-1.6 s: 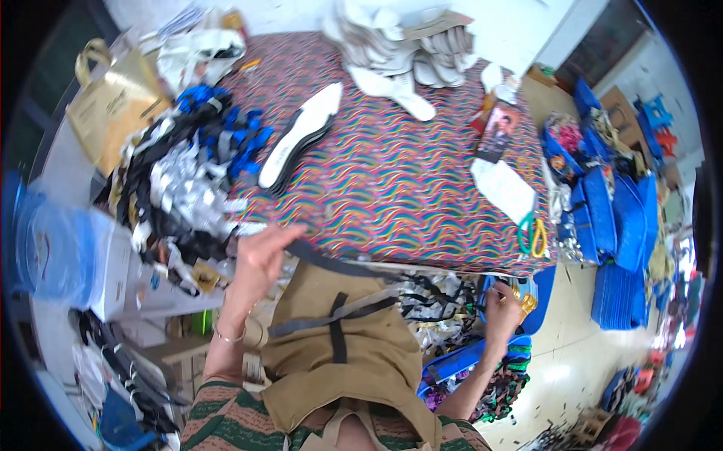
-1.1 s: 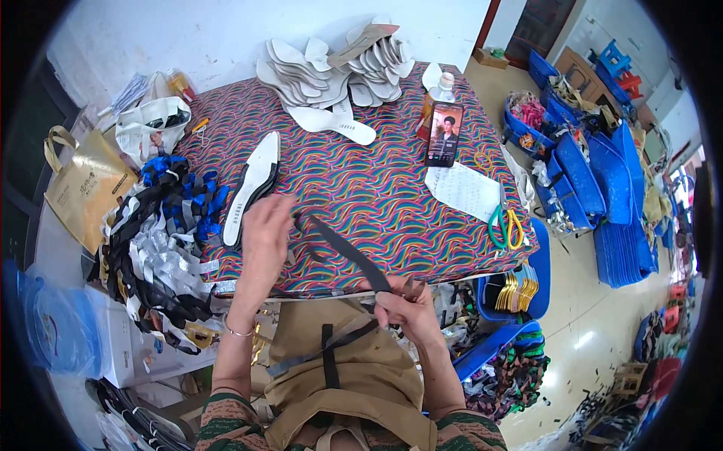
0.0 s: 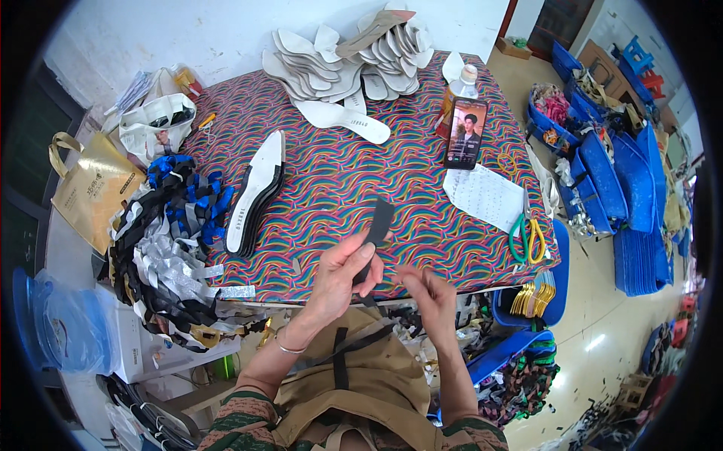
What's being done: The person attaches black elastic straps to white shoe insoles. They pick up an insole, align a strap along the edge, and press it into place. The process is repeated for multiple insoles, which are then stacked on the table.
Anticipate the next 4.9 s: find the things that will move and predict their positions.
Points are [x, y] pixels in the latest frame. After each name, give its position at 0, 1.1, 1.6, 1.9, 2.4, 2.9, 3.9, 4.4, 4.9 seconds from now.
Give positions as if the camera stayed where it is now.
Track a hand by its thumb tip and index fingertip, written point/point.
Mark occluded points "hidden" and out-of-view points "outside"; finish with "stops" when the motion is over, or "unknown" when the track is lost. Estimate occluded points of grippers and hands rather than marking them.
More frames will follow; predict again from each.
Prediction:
black elastic strap: [373, 235] [380, 237] [386, 253] [384, 245] [386, 248] [392, 241] [417, 257] [404, 238] [406, 237]
small thread snips: hidden [419, 248] [408, 257] [407, 251] [403, 244] [432, 240] [449, 212] [419, 188] [425, 183]
white insole: [342, 118] [342, 118] [342, 118] [342, 118] [342, 118] [342, 118] [373, 198] [377, 206] [377, 206]
white insole: [374, 33] [374, 33] [374, 33] [374, 33] [374, 33] [374, 33] [374, 33] [370, 26] [345, 35]
left hand: [369, 246]/[385, 232] [383, 244]/[387, 238] [390, 258]/[391, 252] [386, 251]/[387, 247] [390, 255]/[390, 252] [403, 244]/[405, 244] [373, 218]/[370, 202] [344, 73]/[339, 51] [335, 81]/[342, 78]
right hand: [406, 283]/[400, 273] [404, 245]/[406, 235] [415, 255]/[406, 253] [416, 258]/[407, 254] [411, 249]/[405, 253] [415, 242]/[413, 232] [430, 213]/[426, 211] [405, 190]/[403, 192] [409, 187]/[407, 187]

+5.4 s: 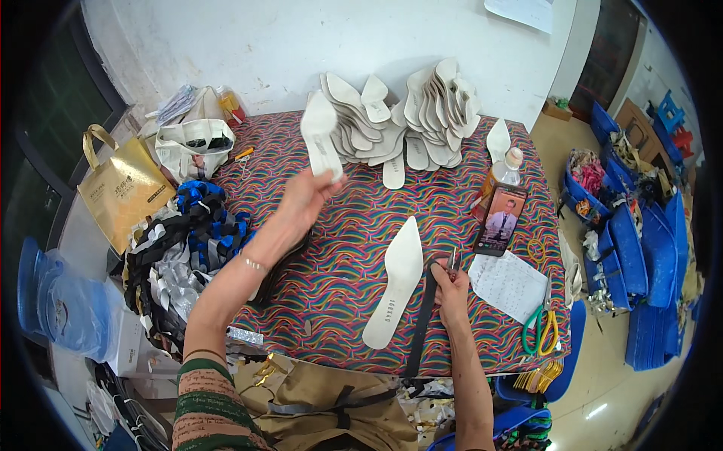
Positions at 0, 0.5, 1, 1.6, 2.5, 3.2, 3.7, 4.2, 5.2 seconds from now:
white insole: [321, 138] [299, 132] [303, 147] stops
white insole: [375, 98] [375, 98] [372, 95] [262, 148] [274, 166] stops
white insole: [347, 98] [347, 98] [347, 98] [347, 98] [352, 101] [376, 226] [390, 240] stops
white insole: hidden hidden hidden hidden hidden [354, 103] [346, 102] [349, 108] [364, 237]
left hand: [330, 171]/[334, 165] [318, 148]/[316, 144] [374, 133]/[380, 104] [286, 153]/[284, 140] [357, 117]/[366, 114] [359, 272]/[370, 272] [359, 117]/[372, 112] [350, 113]/[365, 106] [373, 138]/[369, 113]

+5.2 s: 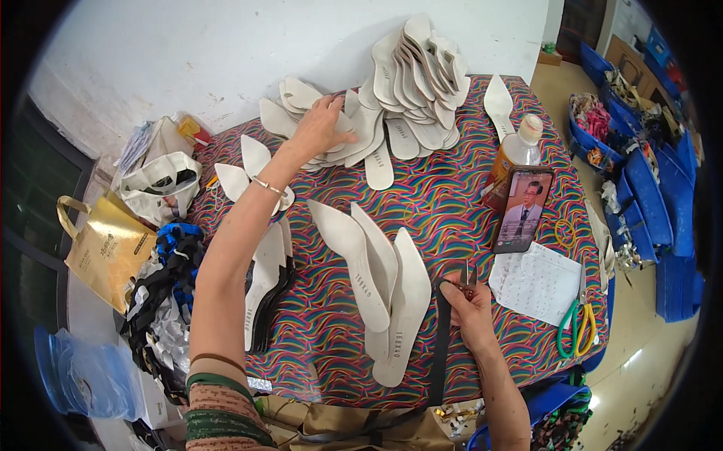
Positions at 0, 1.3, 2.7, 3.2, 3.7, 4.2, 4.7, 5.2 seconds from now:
black elastic strap: [441, 342] [386, 273] [371, 291] outside [459, 388] outside outside outside
small thread snips: [468, 280] [364, 172] [382, 150] hidden [484, 323] hidden hidden hidden
white insole: hidden [324, 139] [218, 114] [347, 278] [412, 332] [364, 427] [329, 420] [328, 394]
white insole with chipped edge: hidden [324, 143] [220, 112] [340, 278] [404, 321] [362, 425] [333, 437] [335, 435]
left hand: [352, 129]/[341, 101] [336, 150]/[322, 125] [204, 140]/[215, 107] [336, 364]/[312, 301] [383, 370]/[362, 344] [324, 413]/[347, 370] [298, 398]/[320, 393] [306, 380]/[316, 385]
right hand: [445, 288]/[444, 285] [361, 184]/[360, 183] [362, 167]/[354, 178] [586, 442]/outside [469, 318]/[466, 303] [380, 418]/[375, 422] [337, 448]/outside [335, 444]/[319, 444]

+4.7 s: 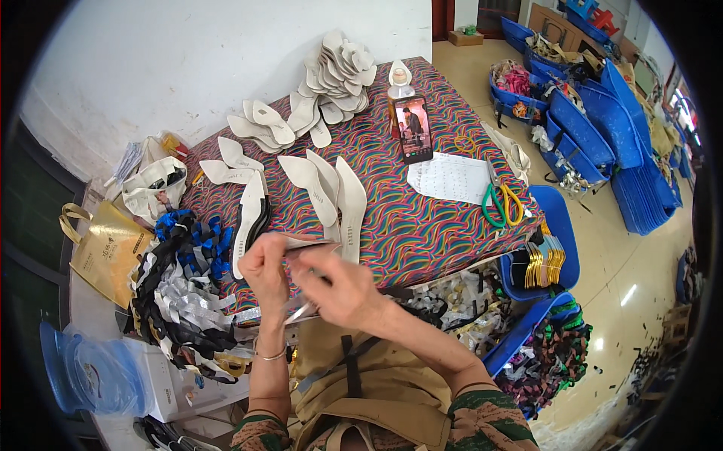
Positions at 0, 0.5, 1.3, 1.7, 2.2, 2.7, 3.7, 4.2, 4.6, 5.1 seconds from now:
black elastic strap: [356, 352] [348, 361] [380, 314] [357, 318] [391, 263] [384, 276] [374, 275] [368, 276] [363, 278] [362, 292]
small thread snips: hidden hidden [505, 296] [459, 265] hidden hidden [397, 273] [405, 273] hidden hidden
white insole: [299, 242] [290, 235] [313, 211] [332, 191] [323, 194] stops
white insole with chipped edge: [307, 271] [308, 264] [426, 291] [400, 271] [377, 274] [352, 291] [348, 299] [345, 298] [327, 286] [329, 275]
left hand: [278, 238]/[292, 240] [281, 217]/[289, 235] [294, 183]/[274, 181] [352, 198]/[319, 180] [385, 276]/[388, 267] [347, 279]/[375, 275] [359, 291]/[362, 285] [356, 286]/[358, 278] [334, 267]/[345, 261] [335, 261]/[343, 253]
right hand: [312, 281]/[297, 271] [312, 288]/[297, 271] [474, 283]/[469, 278] [434, 261]/[430, 254] [400, 255]/[394, 252] [403, 275]/[395, 272] [378, 279]/[375, 280] [373, 274]/[373, 279] [379, 309]/[373, 297] [370, 318]/[367, 312]

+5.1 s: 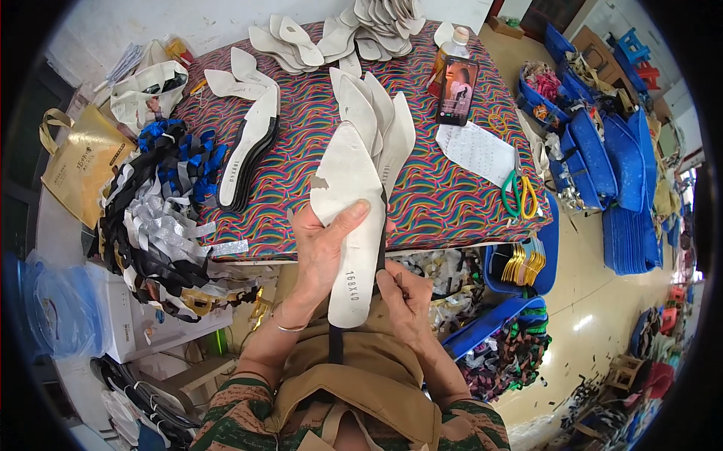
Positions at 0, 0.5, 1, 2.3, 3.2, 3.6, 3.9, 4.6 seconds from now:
black elastic strap: [382, 248] [381, 227] [399, 231] [401, 243] [385, 257] [363, 238] [415, 263] [380, 290]
small thread snips: hidden hidden [431, 234] [435, 226] [409, 297] [415, 292] [420, 288] [432, 279]
white insole with chipped edge: [351, 220] [347, 203] [368, 216] [378, 225] [315, 200] [319, 220] [362, 252] [340, 278]
left hand: [364, 205]/[372, 198] [370, 230]/[386, 223] [399, 264]/[402, 263] [404, 268]/[404, 267] [340, 192]/[352, 195] [371, 246]/[373, 234] [379, 303]/[390, 252] [340, 289]/[372, 265]
right hand: [379, 278]/[376, 271] [379, 252]/[379, 246] [395, 240]/[397, 233] [397, 225]/[400, 226] [384, 284]/[385, 273] [400, 282]/[400, 268] [421, 283]/[420, 269] [413, 300]/[400, 295]

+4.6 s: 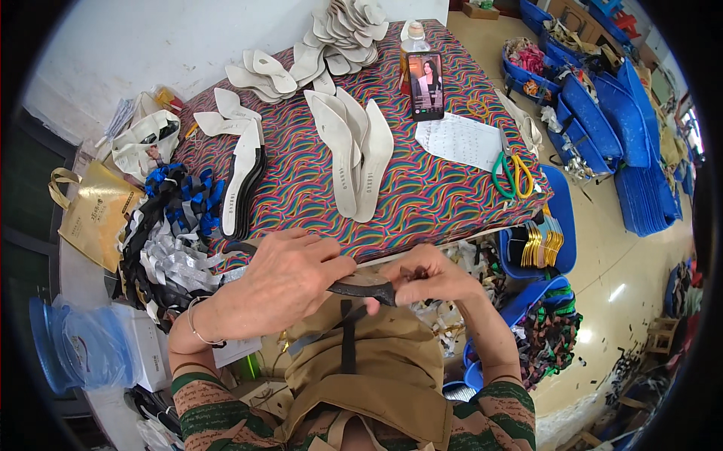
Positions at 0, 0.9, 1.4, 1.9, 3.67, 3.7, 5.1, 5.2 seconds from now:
black elastic strap: [361, 291] [356, 226] [353, 218] [350, 226] [369, 174] [370, 175] [280, 304] [243, 288]
small thread snips: [413, 274] [417, 282] [400, 302] [410, 268] [442, 148] [439, 168] [298, 248] [273, 237]
white insole with chipped edge: [322, 284] [354, 285] [353, 288] [346, 259] [306, 217] [307, 216] [212, 321] [207, 333]
left hand: [324, 294]/[347, 268] [351, 242]/[376, 232] [343, 226]/[368, 222] [367, 260]/[376, 240] [290, 190]/[299, 195] [292, 189]/[300, 194] [197, 298]/[205, 294] [191, 312]/[197, 305]
right hand: [395, 297]/[386, 294] [375, 285]/[376, 281] [377, 301]/[378, 292] [382, 273]/[379, 259] [435, 147]/[434, 144] [412, 175]/[412, 173] [279, 281]/[260, 267] [257, 261]/[250, 255]

